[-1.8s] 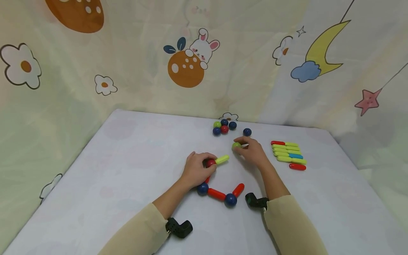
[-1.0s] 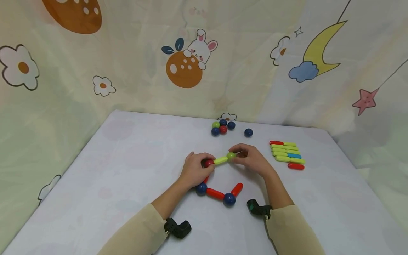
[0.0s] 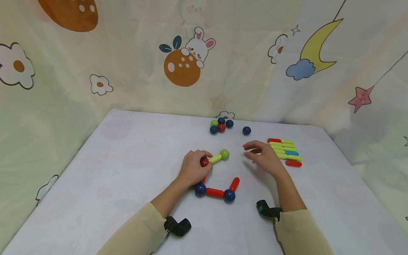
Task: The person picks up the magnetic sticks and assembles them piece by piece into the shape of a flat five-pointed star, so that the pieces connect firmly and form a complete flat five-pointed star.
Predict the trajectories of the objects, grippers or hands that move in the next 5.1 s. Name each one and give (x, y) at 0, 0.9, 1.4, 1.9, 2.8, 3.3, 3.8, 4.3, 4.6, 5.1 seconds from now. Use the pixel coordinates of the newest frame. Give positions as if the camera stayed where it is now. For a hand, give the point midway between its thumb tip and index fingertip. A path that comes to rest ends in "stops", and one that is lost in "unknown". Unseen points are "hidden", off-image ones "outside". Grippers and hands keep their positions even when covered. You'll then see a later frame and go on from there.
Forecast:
magnetic stick and ball assembly: (215, 182) (215, 181) (215, 181) (215, 181) (215, 181) (215, 181) (223, 187) stops
green magnetic ball: (224, 154) (222, 153) (223, 153) (221, 153) (221, 153) (221, 153) (218, 157) (212, 160) (209, 157) (208, 157)
red magnetic stick: (293, 164) (293, 164) (290, 162) (290, 164) (246, 153) (232, 156) (227, 158) (223, 160) (222, 156) (222, 156)
right hand: (247, 150) (290, 156) (294, 159) (290, 162) (246, 154) (233, 156) (229, 156) (225, 157) (234, 163) (238, 184)

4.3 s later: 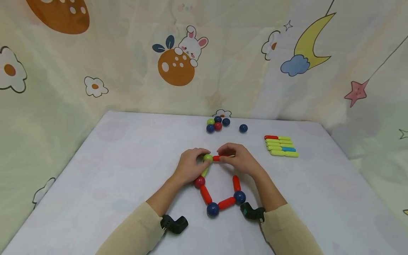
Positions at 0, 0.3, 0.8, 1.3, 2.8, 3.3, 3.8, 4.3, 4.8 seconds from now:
magnetic stick and ball assembly: (219, 186) (218, 185) (219, 184) (219, 173) (223, 163) stops
green magnetic ball: (208, 159) (205, 156) (205, 156) (205, 151) (210, 144) stops
red magnetic stick: (217, 159) (217, 155) (217, 154) (217, 151) (222, 145) stops
dark blue magnetic ball: (244, 128) (244, 128) (244, 128) (244, 128) (243, 129) (241, 132) (236, 140) (232, 144) (231, 144)
left hand: (211, 157) (208, 155) (208, 155) (208, 150) (213, 142) stops
right hand: (221, 155) (230, 161) (234, 182) (234, 168) (244, 133) (243, 132) (238, 139) (234, 143) (237, 157)

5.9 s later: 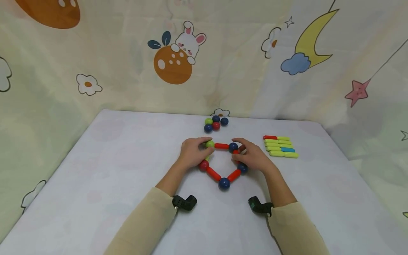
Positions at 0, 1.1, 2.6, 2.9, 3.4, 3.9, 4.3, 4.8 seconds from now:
lime green magnetic stick: (277, 154) (277, 154) (277, 154) (277, 154) (277, 155) (275, 150) (269, 144) (250, 149)
right hand: (234, 149) (235, 150) (270, 145) (280, 150) (277, 156) (276, 151) (269, 145) (250, 150)

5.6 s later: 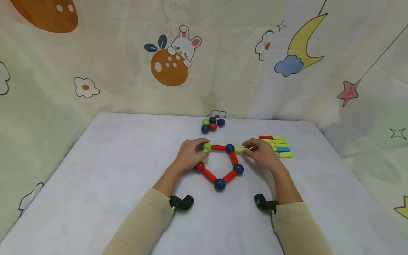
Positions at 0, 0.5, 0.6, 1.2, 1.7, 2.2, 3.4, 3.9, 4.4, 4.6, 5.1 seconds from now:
lime green magnetic stick: (286, 154) (286, 154) (286, 154) (286, 154) (285, 156) (281, 150) (258, 155) (250, 161) (249, 162) stops
right hand: (245, 149) (263, 144) (267, 144) (289, 152) (287, 158) (283, 151) (260, 152) (253, 159) stops

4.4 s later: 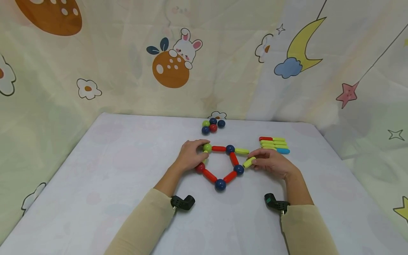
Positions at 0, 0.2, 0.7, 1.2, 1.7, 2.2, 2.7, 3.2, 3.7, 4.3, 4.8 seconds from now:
red magnetic ball: (213, 128) (213, 128) (213, 128) (213, 128) (213, 128) (213, 128) (212, 129) (215, 128) (221, 124) (242, 134) (253, 142)
right hand: (252, 160) (252, 160) (252, 159) (250, 139) (231, 125) (218, 125) (214, 129) (217, 128) (224, 123) (244, 132) (257, 141)

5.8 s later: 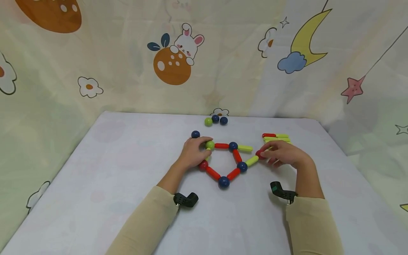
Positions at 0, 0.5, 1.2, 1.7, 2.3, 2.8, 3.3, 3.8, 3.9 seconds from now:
red magnetic stick: (222, 146) (221, 146) (221, 146) (221, 146) (219, 146) (219, 146) (217, 147) (211, 149) (210, 149)
dark blue magnetic ball: (233, 147) (233, 147) (233, 146) (232, 146) (230, 145) (230, 145) (226, 145) (218, 144) (216, 144)
lime green magnetic stick: (245, 149) (245, 149) (245, 149) (244, 148) (242, 147) (242, 147) (237, 145) (228, 141) (226, 142)
lime green magnetic stick: (252, 161) (251, 160) (250, 159) (251, 156) (248, 155) (248, 155) (245, 154) (237, 147) (236, 146)
red magnetic ball: (260, 154) (257, 152) (256, 151) (255, 149) (252, 147) (252, 147) (248, 144) (237, 137) (235, 137)
dark blue magnetic ball: (196, 135) (196, 135) (196, 135) (196, 135) (195, 134) (205, 134) (217, 125) stops
right hand: (262, 155) (259, 152) (256, 151) (257, 149) (254, 146) (253, 146) (249, 144) (242, 139) (239, 141)

